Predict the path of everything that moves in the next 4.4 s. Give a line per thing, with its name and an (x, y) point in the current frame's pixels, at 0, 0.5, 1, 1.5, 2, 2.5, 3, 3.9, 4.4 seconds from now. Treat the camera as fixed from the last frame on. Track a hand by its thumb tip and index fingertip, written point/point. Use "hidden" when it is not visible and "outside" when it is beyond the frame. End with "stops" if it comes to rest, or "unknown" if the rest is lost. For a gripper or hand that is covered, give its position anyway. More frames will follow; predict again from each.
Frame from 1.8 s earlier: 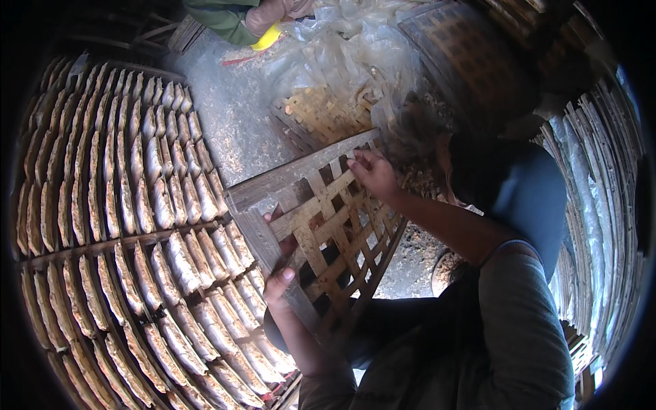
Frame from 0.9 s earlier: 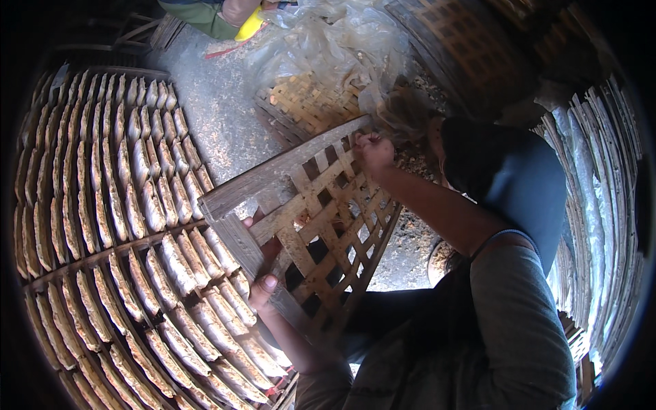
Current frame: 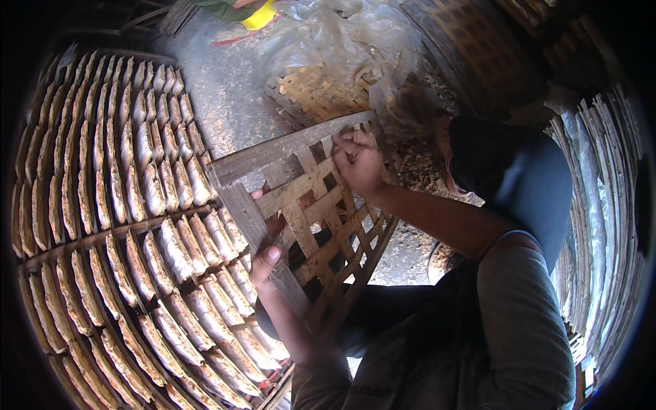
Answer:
woven bamboo lattice tray with wooden frame: (316, 210) (317, 227) (319, 228) (320, 224) (321, 220) (325, 213) (324, 206) stops
left hand: (272, 250)/(252, 191) (287, 253)/(263, 189) (288, 252)/(262, 193) (287, 246)/(265, 187) (282, 238)/(262, 181) (265, 230)/(254, 174) (228, 237)/(236, 188) (216, 220)/(227, 182) (216, 220)/(232, 179)
right hand: (339, 149)/(335, 135) (342, 154)/(339, 137) (343, 150)/(337, 137) (340, 157)/(330, 139) (329, 176)/(304, 159) (371, 160)/(352, 144) (405, 221)/(394, 201) (397, 209)/(390, 210) (403, 213)/(392, 212)

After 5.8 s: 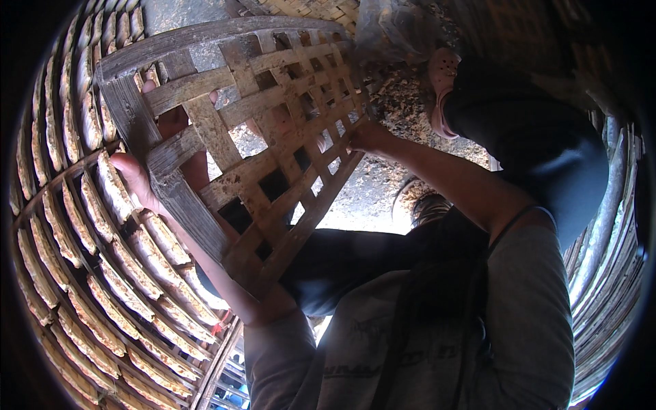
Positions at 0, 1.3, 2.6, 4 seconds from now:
woven bamboo lattice tray with wooden frame: (273, 125) (273, 135) (262, 153) (268, 148)
left hand: (111, 169)/(145, 96) (111, 153)/(155, 83) (114, 155)/(153, 81) (117, 146)/(151, 84)
right hand: (347, 150)/(349, 148) (359, 145)/(359, 143) (343, 160)/(338, 157) (340, 170)/(340, 170)

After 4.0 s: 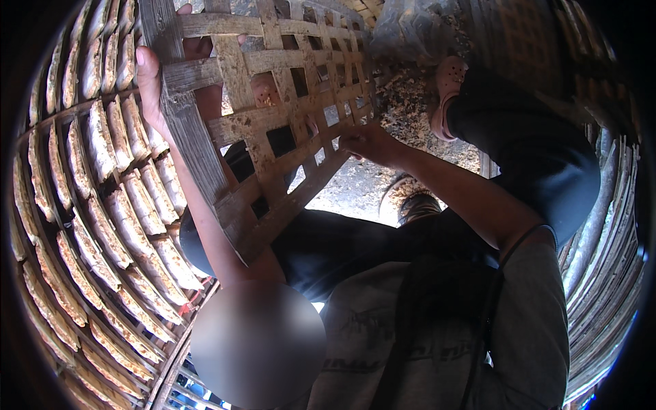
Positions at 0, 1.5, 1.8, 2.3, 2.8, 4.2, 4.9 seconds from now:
woven bamboo lattice tray with wooden frame: (285, 100) (275, 101) (275, 96) (274, 91) (288, 90) outside (347, 115)
left hand: (129, 63)/(184, 12) (136, 59)/(190, 14) (133, 63)/(187, 14) (137, 63)/(194, 15) (159, 33)/(202, 6) (135, 124)/(151, 128) (288, 83)/(267, 31)
right hand: (340, 150)/(340, 151) (331, 165)/(334, 162) (332, 172)/(331, 165) (323, 161)/(323, 161) (375, 188)/(366, 149) outside outside

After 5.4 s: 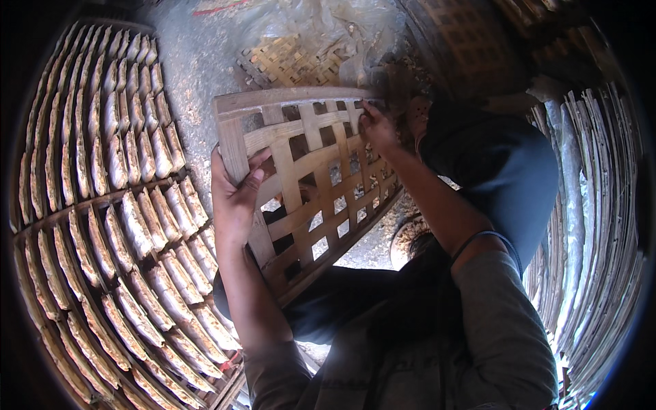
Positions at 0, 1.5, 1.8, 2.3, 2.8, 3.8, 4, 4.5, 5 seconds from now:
woven bamboo lattice tray with wooden frame: (313, 179) (314, 174) (315, 171) (313, 165) (316, 169) (320, 173) stops
left hand: (257, 170)/(239, 140) (257, 160)/(246, 130) (259, 159)/(245, 129) (260, 153)/(248, 122) (267, 159)/(252, 122) (274, 158)/(257, 116) (274, 156)/(257, 114) stops
right hand: (359, 118)/(360, 104) (363, 120)/(363, 115) (362, 114)/(360, 105) (356, 108)/(352, 97) (358, 111)/(350, 99) (347, 101)/(343, 92) (334, 112)/(324, 99) (355, 103)/(351, 94) (333, 104)/(323, 89)

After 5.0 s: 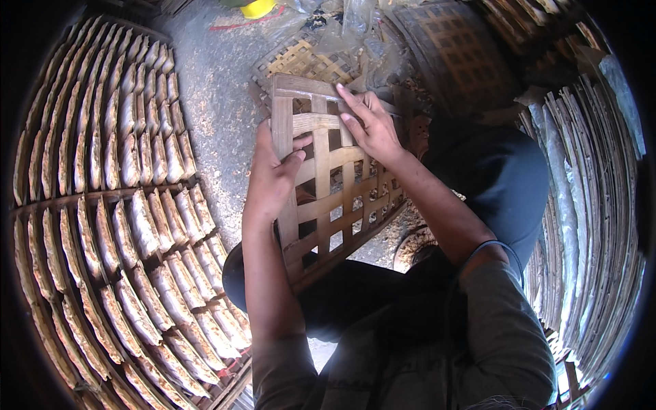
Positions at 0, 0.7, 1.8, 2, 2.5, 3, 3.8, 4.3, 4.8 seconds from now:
left hand: (299, 153)/(288, 116) (304, 154)/(292, 113) (309, 156)/(297, 113) (305, 156)/(295, 113) (292, 147)/(284, 115) (289, 145)/(282, 111) (287, 138)/(279, 109) stops
right hand: (347, 115)/(339, 101) (366, 108)/(360, 102) (360, 113)/(355, 103) (347, 113)/(342, 102) (369, 126)/(367, 115) (386, 214)/(389, 216) (378, 222)/(375, 222) (363, 224)/(358, 229) (367, 227)/(377, 226)

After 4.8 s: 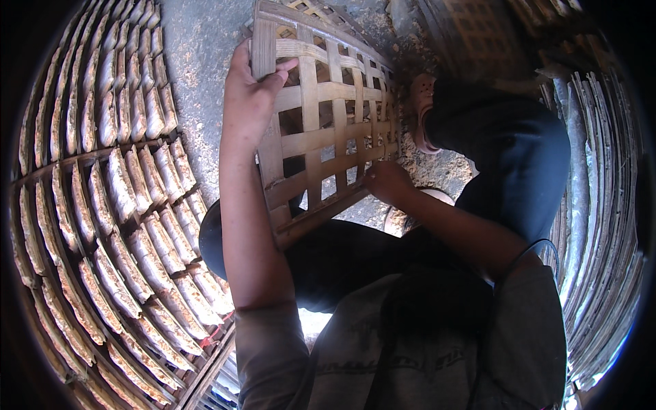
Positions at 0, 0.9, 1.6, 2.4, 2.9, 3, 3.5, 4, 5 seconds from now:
woven bamboo lattice tray with wooden frame: (329, 117) (327, 117) (326, 116) (327, 116) (330, 115) (329, 116) (330, 117) (330, 117) (365, 98)
left hand: (279, 73)/(269, 39) (282, 69)/(269, 39) (281, 69)/(270, 40) (280, 68)/(270, 38) (277, 69)/(268, 40) (276, 70)/(266, 42) (275, 68)/(264, 43) (274, 69)/(263, 45) (264, 65)/(297, 36)
right hand: (361, 184)/(372, 184) (338, 187)/(342, 185) (320, 199)/(313, 206) (328, 204)/(326, 202) (341, 187)/(348, 182) (357, 187)/(365, 177) (357, 193)/(344, 171) (359, 197)/(350, 185) (311, 160)/(347, 103)

